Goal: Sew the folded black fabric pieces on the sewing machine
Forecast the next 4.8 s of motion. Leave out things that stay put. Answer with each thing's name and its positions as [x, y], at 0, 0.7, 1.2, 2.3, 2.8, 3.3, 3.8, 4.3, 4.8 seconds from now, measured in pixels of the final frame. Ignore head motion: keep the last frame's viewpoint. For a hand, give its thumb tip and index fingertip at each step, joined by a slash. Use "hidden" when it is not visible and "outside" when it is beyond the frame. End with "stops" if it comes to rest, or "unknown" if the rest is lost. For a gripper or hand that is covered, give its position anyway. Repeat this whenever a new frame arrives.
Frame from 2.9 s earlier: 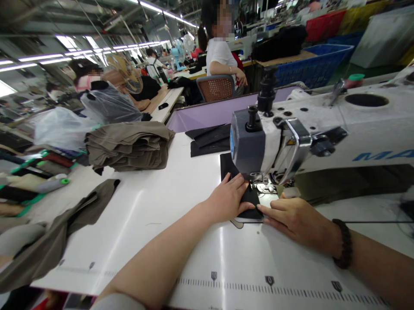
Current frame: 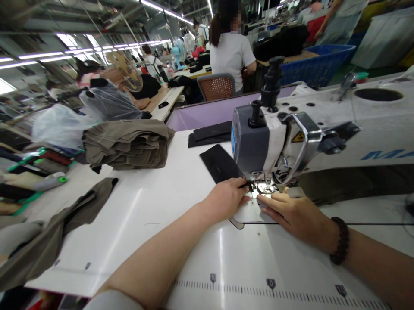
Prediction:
folded black fabric piece: [223, 168] [219, 208] [217, 196] [209, 182] [207, 180] [193, 180] [232, 202] [242, 194] [240, 188]
left hand: [253, 201]/[249, 195] [254, 231]/[253, 231] [249, 216]/[250, 214] [245, 195]/[251, 190] [243, 192]/[248, 187] [188, 184]/[201, 151] [223, 222]/[231, 211] [252, 213]/[250, 196] [249, 204]/[248, 189]
right hand: [265, 207]/[260, 205] [268, 233]/[265, 231] [266, 219]/[260, 214] [259, 200]/[255, 198] unknown

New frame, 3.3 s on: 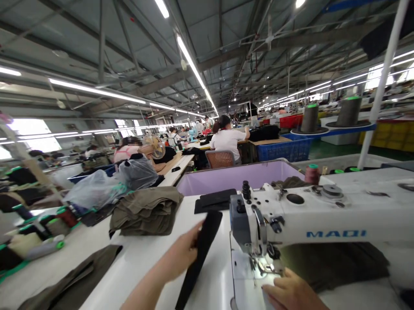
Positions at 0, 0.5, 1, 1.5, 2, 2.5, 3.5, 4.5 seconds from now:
folded black fabric piece: [202, 251] [238, 284] [246, 272] [244, 264] [242, 260] [242, 259] [238, 246] [232, 234]
left hand: [198, 255]/[210, 222] outside/[237, 298] [258, 301]/[255, 277] [254, 288]/[252, 268] [253, 284]/[251, 263] [253, 283]/[251, 263] [254, 286]/[256, 286] [252, 272]/[253, 268]

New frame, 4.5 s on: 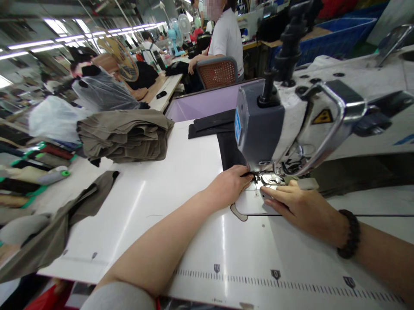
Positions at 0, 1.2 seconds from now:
folded black fabric piece: [232, 153] [219, 188]
left hand: [252, 184]/[253, 181] [254, 208]/[255, 205]
right hand: [269, 199]/[262, 194] [269, 213]/[263, 204]

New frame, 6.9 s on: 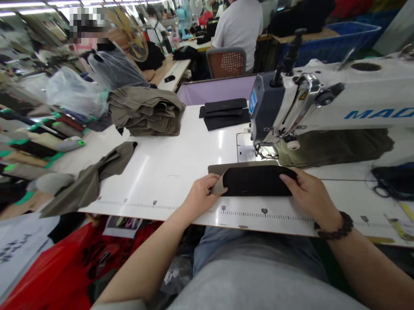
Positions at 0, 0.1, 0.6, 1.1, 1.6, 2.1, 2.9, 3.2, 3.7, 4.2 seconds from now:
black fabric piece with olive reverse side: [254, 180] [250, 178] [243, 178] [242, 177] [243, 176] [243, 176] [242, 176] [244, 177] stops
left hand: [224, 189]/[224, 189] [221, 186]/[222, 189] [214, 182]/[221, 177] [216, 177]/[218, 170] [216, 176]/[218, 169] [216, 175]/[217, 169] [216, 175]/[218, 169] [214, 175]/[218, 170] [213, 177]/[216, 170] [212, 177]/[215, 173]
right hand: [282, 177]/[280, 175] [280, 179]/[281, 167] [273, 183]/[270, 179] [273, 181]/[270, 179] [274, 179]/[270, 179] [273, 179]/[270, 179] [273, 178]/[269, 177] [272, 179]/[270, 179] stops

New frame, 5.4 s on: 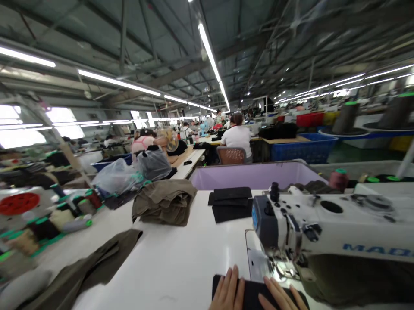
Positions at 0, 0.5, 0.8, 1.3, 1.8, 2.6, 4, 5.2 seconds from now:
black fabric piece with olive reverse side: [255, 294] [254, 293] [253, 291] [255, 265] [261, 256] [260, 253] [258, 255] [259, 252]

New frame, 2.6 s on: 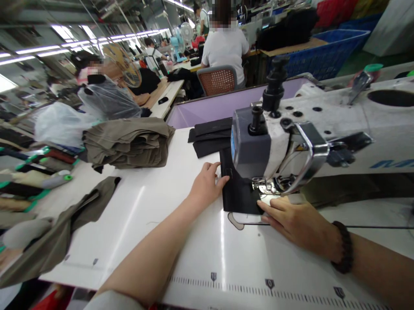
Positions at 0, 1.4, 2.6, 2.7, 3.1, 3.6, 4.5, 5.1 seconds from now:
black fabric piece with olive reverse side: [239, 183] [237, 184] [238, 181] [238, 178] [236, 178] [233, 169] [218, 202] [222, 207]
left hand: [227, 177]/[224, 167] [244, 200]/[248, 193] [251, 201]/[251, 188] [251, 201]/[250, 189] [253, 213]/[254, 213] [252, 198]/[252, 198] [259, 225]/[254, 211] [256, 234]/[261, 223]
right hand: [266, 213]/[259, 205] [263, 220]/[257, 211] [263, 219]/[259, 204] [263, 217]/[260, 204] [262, 223]/[261, 214] [260, 209]/[257, 199] [264, 210]/[262, 205] [265, 233]/[272, 233]

